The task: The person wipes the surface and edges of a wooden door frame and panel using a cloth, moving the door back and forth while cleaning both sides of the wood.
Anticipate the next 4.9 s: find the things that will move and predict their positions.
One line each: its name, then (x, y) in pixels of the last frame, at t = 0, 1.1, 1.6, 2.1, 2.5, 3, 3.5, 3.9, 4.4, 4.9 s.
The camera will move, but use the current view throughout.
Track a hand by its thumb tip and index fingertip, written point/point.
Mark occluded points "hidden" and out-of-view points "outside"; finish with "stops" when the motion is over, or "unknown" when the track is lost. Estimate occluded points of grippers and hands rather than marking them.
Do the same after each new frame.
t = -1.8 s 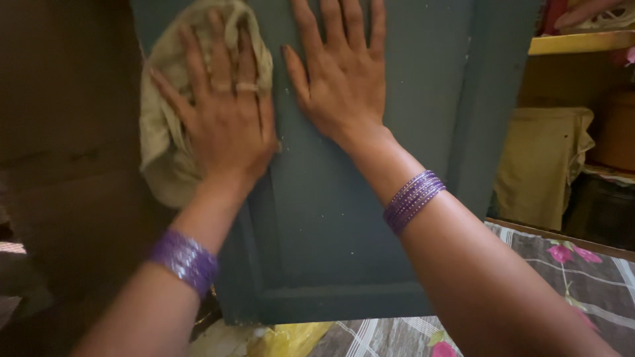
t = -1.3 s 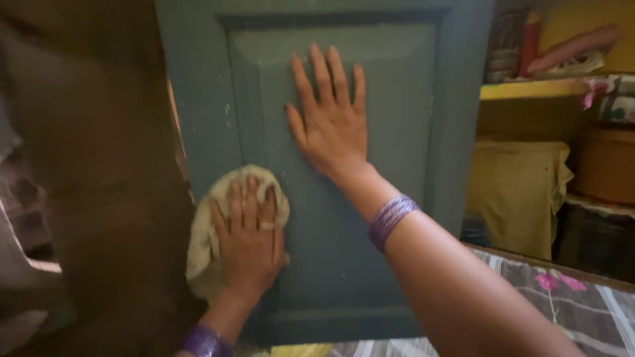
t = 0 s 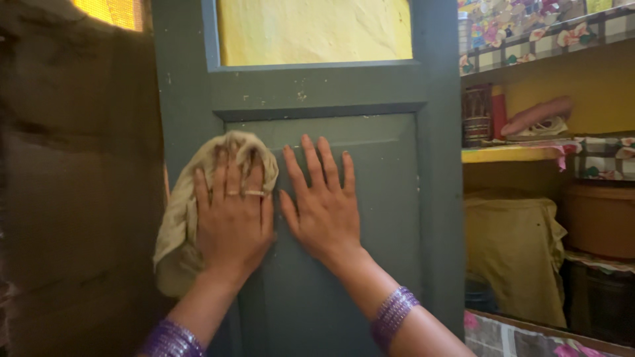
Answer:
beige cleaning cloth: (210, 203) (292, 223) (338, 303) (287, 279) (326, 284) (325, 280) (270, 278) (291, 280) (283, 260) (352, 248)
dark green wooden door: (317, 198) (326, 312) (326, 312) (326, 312) (326, 312) (326, 312) (326, 312) (326, 312) (326, 312) (310, 287)
left hand: (269, 194)/(255, 153) (243, 173)/(263, 149) (318, 193)/(309, 174) (213, 154)/(194, 125) (224, 262)/(214, 251) (333, 321)/(309, 271) (233, 257)/(227, 239) (277, 233)/(276, 223) (277, 226)/(298, 223) (288, 248)/(280, 214)
right hand: (282, 192)/(288, 148) (293, 203)/(277, 141) (325, 191)/(324, 157) (333, 329)/(328, 306) (358, 225)/(339, 215) (350, 221)/(334, 210) (334, 286)/(320, 236) (316, 273)/(316, 240) (289, 311)/(281, 272) (328, 276)/(330, 229)

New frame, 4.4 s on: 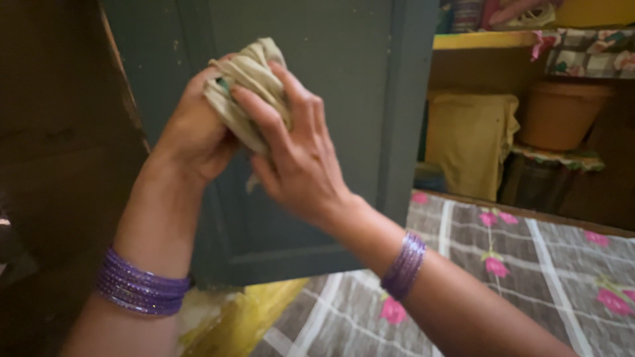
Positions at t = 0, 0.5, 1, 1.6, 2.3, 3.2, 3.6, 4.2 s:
beige cleaning cloth: (250, 94) (322, 98) (305, 112) (341, 121) (364, 172) (360, 147) (308, 162) (301, 109)
dark green wooden door: (286, 129) (278, 126) (279, 130) (284, 134) (277, 120) (278, 111) (278, 112) (274, 82)
left hand: (242, 60)/(264, 61) (258, 97)/(247, 59) (267, 128)/(257, 93) (250, 142)/(253, 103) (244, 140)/(245, 98) (245, 149)/(245, 106) (252, 147)/(245, 109) (227, 131)/(231, 95)
right hand: (258, 144)/(246, 95) (297, 127)/(299, 75) (282, 153)/(267, 107) (318, 145)/(326, 100) (352, 186)/(374, 154) (338, 172)/(356, 129) (300, 201)/(287, 162) (268, 142)/(278, 90)

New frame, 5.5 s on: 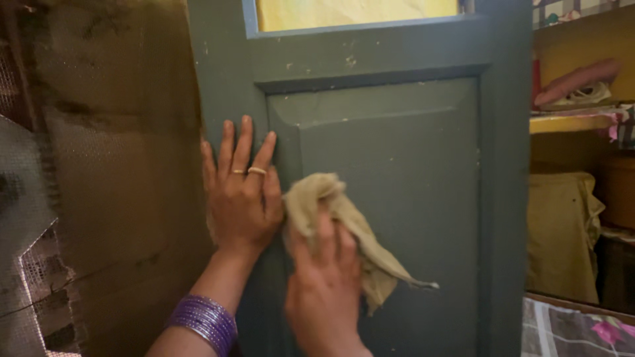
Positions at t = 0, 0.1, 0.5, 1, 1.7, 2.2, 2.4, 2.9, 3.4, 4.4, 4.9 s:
beige cleaning cloth: (339, 230) (337, 234) (452, 203) (369, 190) (407, 144) (433, 125) (351, 123) (373, 106) (478, 101) (504, 18) (532, 110)
dark green wooden door: (362, 193) (364, 196) (364, 202) (365, 195) (364, 209) (361, 207) (359, 194) (360, 189) (363, 177) (361, 161) (361, 160)
left hand: (270, 172)/(270, 135) (268, 171)/(270, 136) (268, 170)/(269, 137) (255, 177)/(252, 126) (246, 178)/(245, 127) (248, 184)/(246, 131) (251, 182)/(246, 133) (248, 182)/(249, 134) (277, 102)/(274, 63) (429, 97)/(395, 31) (428, 85)/(393, 21)
right hand: (304, 271)/(299, 214) (308, 270)/(292, 221) (423, 230)/(421, 176) (339, 225)/(340, 169) (392, 183)/(371, 135) (403, 152)/(409, 96) (322, 148)/(308, 95) (347, 140)/(325, 108) (452, 132)/(432, 100) (455, 36)/outside (471, 137)/(483, 95)

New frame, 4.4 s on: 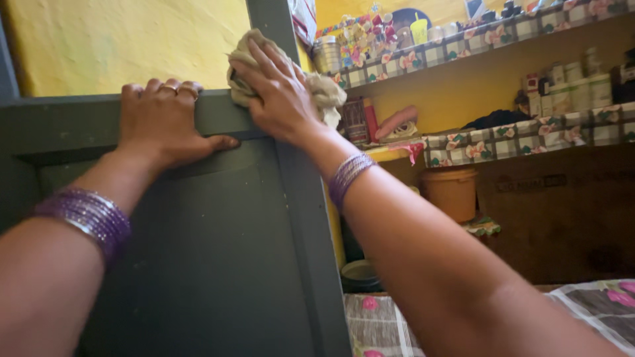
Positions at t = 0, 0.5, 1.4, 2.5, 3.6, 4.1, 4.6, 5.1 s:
beige cleaning cloth: (280, 81) (306, 154) (292, 102) (306, 231) (323, 243) (316, 281) (294, 112) (295, 188)
dark green wooden door: (179, 213) (182, 212) (184, 211) (180, 220) (205, 235) (183, 234) (188, 224) (166, 225)
left hand: (236, 145)/(193, 87) (236, 134)/(191, 78) (234, 129)/(191, 77) (212, 114)/(183, 73) (206, 111)/(190, 86) (216, 109)/(183, 69) (210, 105)/(182, 73) (208, 108)/(175, 73)
right hand: (246, 94)/(232, 54) (267, 180)/(267, 144) (250, 103)/(251, 70) (298, 262)/(266, 237) (291, 263)/(281, 223) (305, 314)/(285, 318) (254, 121)/(260, 71) (264, 199)/(266, 156)

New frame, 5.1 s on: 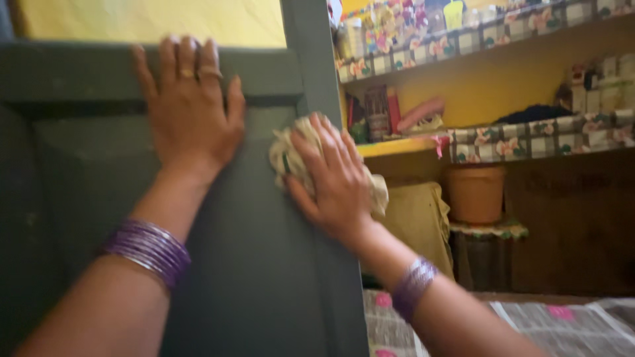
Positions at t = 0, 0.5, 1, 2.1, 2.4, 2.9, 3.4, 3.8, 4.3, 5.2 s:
beige cleaning cloth: (322, 167) (310, 107) (284, 90) (345, 78) (299, 90) (327, 78) (366, 1) outside outside (320, 17)
dark green wooden door: (193, 198) (172, 155) (164, 131) (186, 127) (188, 131) (188, 116) (212, 96) (206, 86) (207, 80) (207, 127)
left hand: (236, 80)/(205, 43) (210, 44)/(192, 55) (163, 34)/(152, 62) (161, 36)/(154, 54) (166, 35)/(157, 55) (155, 44)/(147, 65) (254, 19)/(237, 49) (284, 4)/(270, 45) (283, 22)/(270, 63) (276, 30)/(263, 61)
right hand: (290, 177)/(294, 131) (277, 113)/(287, 66) (221, 61)/(242, 35) (317, 52)/(339, 24) (223, 87)/(224, 42) (280, 106)/(274, 59) (303, 25)/outside outside outside (275, 10)/outside

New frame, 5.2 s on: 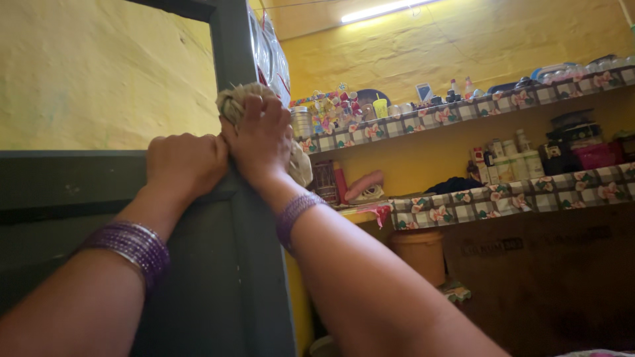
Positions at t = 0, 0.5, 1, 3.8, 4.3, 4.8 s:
beige cleaning cloth: (260, 129) (267, 165) (276, 203) (272, 286) (260, 303) (245, 322)
dark green wooden door: (144, 223) (141, 237) (148, 258) hidden (158, 301) (165, 296)
left hand: (221, 138)/(208, 160) (237, 139)/(209, 164) (245, 168)/(218, 139) unknown
right hand: (221, 122)/(249, 103) (233, 163)/(254, 139) (235, 221)/(254, 186) (260, 315)/(252, 274) (231, 338)/(225, 299) outside/(204, 332)

